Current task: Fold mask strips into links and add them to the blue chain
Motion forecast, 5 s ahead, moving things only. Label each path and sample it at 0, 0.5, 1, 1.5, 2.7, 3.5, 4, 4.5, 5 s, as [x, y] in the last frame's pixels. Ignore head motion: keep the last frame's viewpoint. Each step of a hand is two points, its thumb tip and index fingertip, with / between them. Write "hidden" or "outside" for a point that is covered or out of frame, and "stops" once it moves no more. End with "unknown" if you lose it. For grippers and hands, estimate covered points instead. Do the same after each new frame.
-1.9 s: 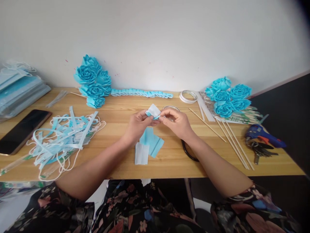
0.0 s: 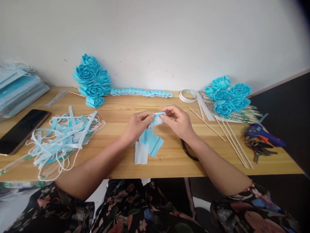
small blue and white mask piece: [157, 118] [154, 120] [154, 121] [155, 120] [161, 114] [156, 111] [157, 109] [157, 111] [159, 113]
right hand: [161, 116]/[161, 113] [163, 118]/[157, 119] [162, 118]/[157, 120] [161, 115]/[161, 124] [162, 115]/[166, 121] [159, 120]/[154, 118] [161, 115]/[163, 115] [162, 114]/[160, 113] [160, 115]/[163, 117]

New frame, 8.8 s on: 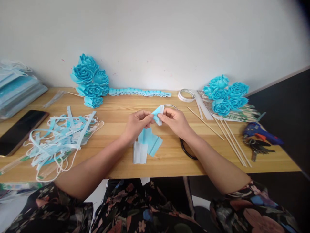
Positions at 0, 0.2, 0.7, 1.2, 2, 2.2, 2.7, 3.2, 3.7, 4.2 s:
small blue and white mask piece: [158, 115] [157, 114] [157, 114] [158, 115] [156, 115] [156, 115] [158, 114] [158, 113] [157, 116] [151, 113]
left hand: [154, 114]/[152, 119] [153, 113]/[152, 120] [156, 117]/[153, 120] [153, 117]/[152, 121] [155, 115]/[152, 123] [157, 115]/[153, 124] [156, 116]/[152, 122] [158, 119]/[151, 125] [157, 116]/[150, 126] [151, 111]/[146, 121]
right hand: [158, 114]/[162, 120] [158, 115]/[162, 120] [158, 114]/[162, 121] [158, 114]/[163, 121] [158, 114]/[161, 122] [156, 116]/[158, 121] [158, 115]/[161, 120] [158, 114]/[163, 120] [156, 117]/[160, 122] [163, 112]/[160, 108]

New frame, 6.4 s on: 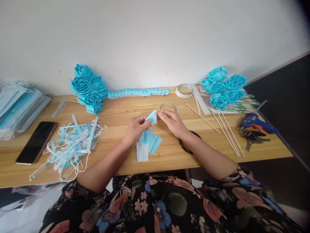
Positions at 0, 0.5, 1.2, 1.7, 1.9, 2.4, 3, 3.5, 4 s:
right hand: [158, 113]/[156, 120] [157, 116]/[157, 111] [156, 119]/[157, 120] [154, 120]/[156, 122] [155, 120]/[159, 122] [153, 120]/[155, 120] [158, 118]/[150, 120] [159, 118]/[149, 118] [159, 113]/[154, 118]

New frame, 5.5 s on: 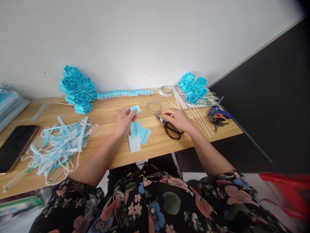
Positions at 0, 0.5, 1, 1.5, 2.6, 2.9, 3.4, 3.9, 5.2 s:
small blue and white mask piece: [136, 109] [136, 110] [140, 113] [138, 112] [138, 112] [141, 113] [142, 111] [141, 110] [141, 109]
left hand: [137, 110]/[135, 114] [138, 111]/[136, 115] [142, 112]/[139, 117] [140, 111]/[137, 117] [138, 110]/[138, 115] [139, 111]/[139, 118] [144, 113]/[141, 118] [139, 109]/[138, 115] [141, 112]/[139, 117]
right hand: [163, 116]/[161, 117] [165, 121]/[163, 122] [159, 112]/[156, 112] [146, 110]/[140, 110] [143, 115]/[139, 113] [145, 110]/[139, 109] [145, 110]/[142, 102] [145, 111]/[141, 103] [164, 117]/[163, 119]

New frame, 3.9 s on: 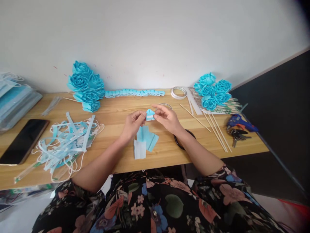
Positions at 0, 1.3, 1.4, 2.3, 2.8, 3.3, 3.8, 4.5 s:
right hand: [155, 116]/[151, 106] [174, 122]/[173, 124] [175, 120]/[174, 122] [153, 110]/[152, 112] [153, 110]/[150, 111] [154, 112]/[149, 111] [152, 114]/[148, 114] [153, 113]/[148, 106]

